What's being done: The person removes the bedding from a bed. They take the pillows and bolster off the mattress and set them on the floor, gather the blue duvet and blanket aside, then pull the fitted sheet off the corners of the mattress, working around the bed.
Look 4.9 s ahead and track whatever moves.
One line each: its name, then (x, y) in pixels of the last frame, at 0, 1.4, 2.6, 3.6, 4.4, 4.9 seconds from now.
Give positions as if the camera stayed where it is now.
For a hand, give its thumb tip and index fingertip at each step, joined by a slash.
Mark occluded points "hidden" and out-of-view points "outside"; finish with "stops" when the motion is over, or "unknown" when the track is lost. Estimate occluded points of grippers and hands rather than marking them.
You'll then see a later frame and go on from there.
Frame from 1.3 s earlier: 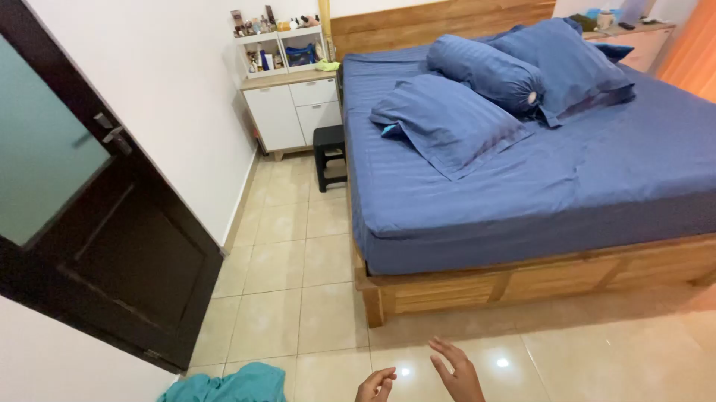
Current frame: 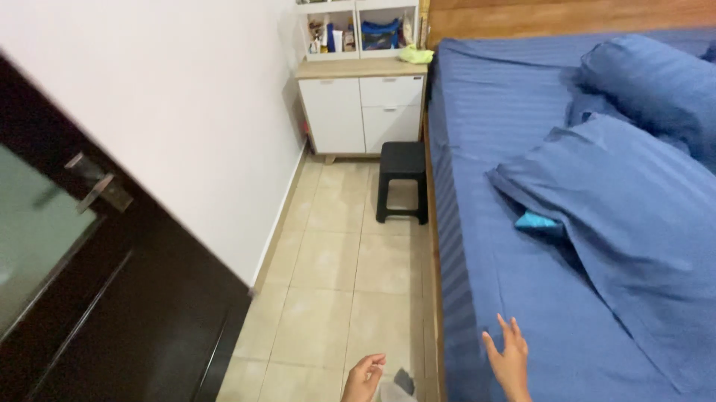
blue striped pillow: (626, 229) (571, 218) (550, 252) (352, 240) (301, 233) (295, 230)
left hand: (381, 366)/(382, 355) (490, 197)/(490, 176) (485, 197)/(476, 188) (282, 273)/(271, 285) (252, 266)/(247, 283) (280, 278)/(268, 290)
right hand: (484, 333)/(501, 314) (552, 271)/(559, 261) (615, 340)/(653, 383) (403, 193)/(412, 190) (318, 180)/(323, 176) (323, 202)/(322, 199)

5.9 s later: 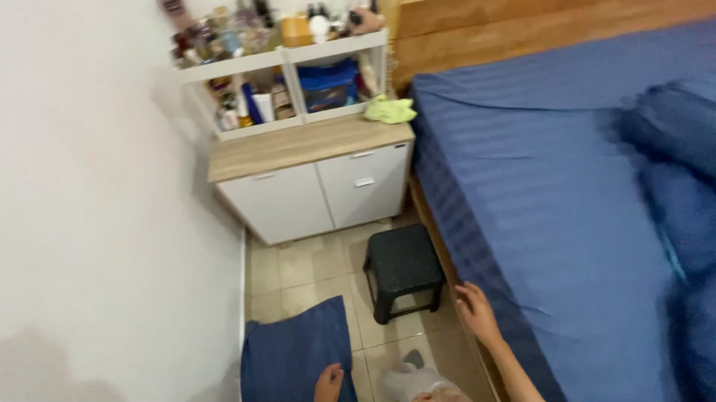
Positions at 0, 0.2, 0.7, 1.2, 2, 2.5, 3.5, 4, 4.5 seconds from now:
blue striped bolster: (677, 123) (677, 123) (677, 123) (677, 123) outside (641, 287) (602, 317) (588, 310) (501, 296)
left hand: (344, 361)/(338, 353) (360, 334)/(358, 326) (458, 273)/(462, 263) (546, 274)/(550, 266) (582, 268)/(596, 257) (646, 239)/(653, 233) (531, 275)/(533, 258) (523, 268)/(520, 267) (433, 332)/(431, 334)
right hand: (458, 300)/(457, 285) (533, 317)/(539, 303) (710, 370)/outside outside (698, 304)/(699, 303) unknown

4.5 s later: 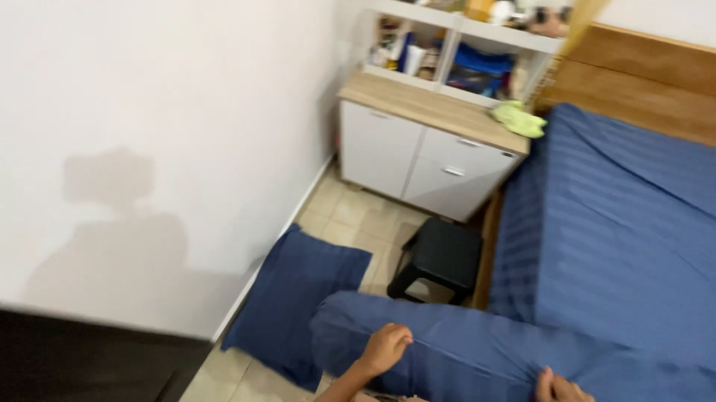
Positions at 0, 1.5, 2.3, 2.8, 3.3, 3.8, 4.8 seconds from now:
blue striped bolster: (492, 357) (267, 227) stops
left hand: (410, 340)/(407, 340) (223, 339)/(218, 335) (346, 316)/(349, 311) (432, 333)/(436, 331) (530, 346)/(538, 346) outside outside

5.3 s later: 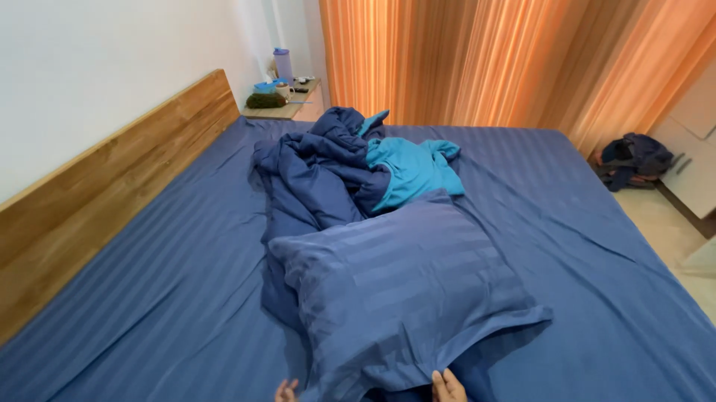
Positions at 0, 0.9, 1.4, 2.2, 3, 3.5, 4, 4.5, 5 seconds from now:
blue striped pillow: (403, 290) (402, 343) outside (405, 401) outside outside outside outside outside
left hand: (290, 385)/(281, 372) (330, 380)/(307, 367) (279, 400)/outside outside outside outside unknown
right hand: (432, 374)/(429, 367) (448, 364)/(456, 358) outside (525, 393)/(535, 398) unknown

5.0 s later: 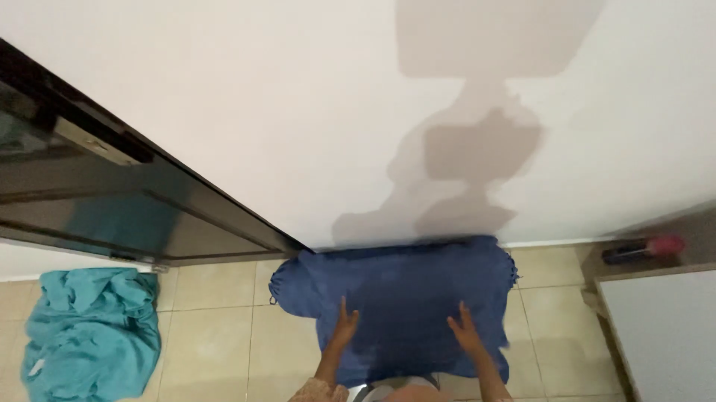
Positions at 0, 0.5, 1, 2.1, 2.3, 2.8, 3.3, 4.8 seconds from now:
left hand: (360, 306)/(342, 291) (378, 317)/(366, 304) (428, 347)/(429, 348) outside outside outside outside unknown
right hand: (448, 317)/(463, 300) (455, 331)/(466, 315) outside outside outside outside outside outside

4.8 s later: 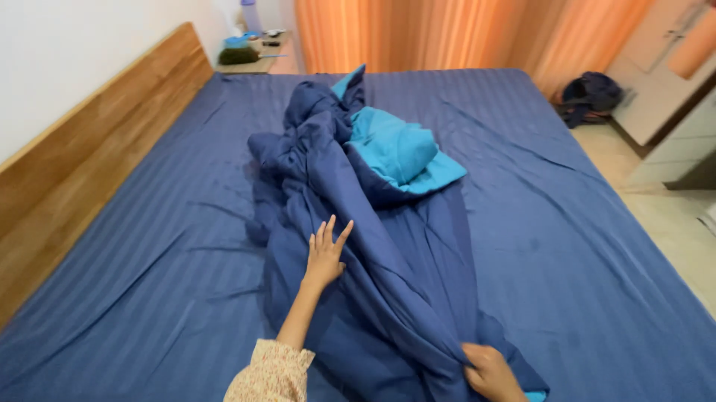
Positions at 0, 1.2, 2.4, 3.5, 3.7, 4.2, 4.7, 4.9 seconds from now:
blue and teal duvet: (364, 229) (358, 232) (368, 269) (470, 328) (460, 323) (444, 329) (427, 340) (419, 372)
left hand: (342, 262)/(350, 221) (354, 275)/(340, 257) (426, 360)/(414, 348) (448, 300)/(445, 295) (433, 300)/(433, 298) (350, 389)/(360, 326) (335, 378)/(341, 357) (333, 398)/(344, 378)
right hand: (470, 363)/(457, 349) (428, 279)/(422, 263) (402, 274)/(401, 237) outside outside (511, 331)/(546, 274) (486, 348)/(522, 326) outside/(494, 391)

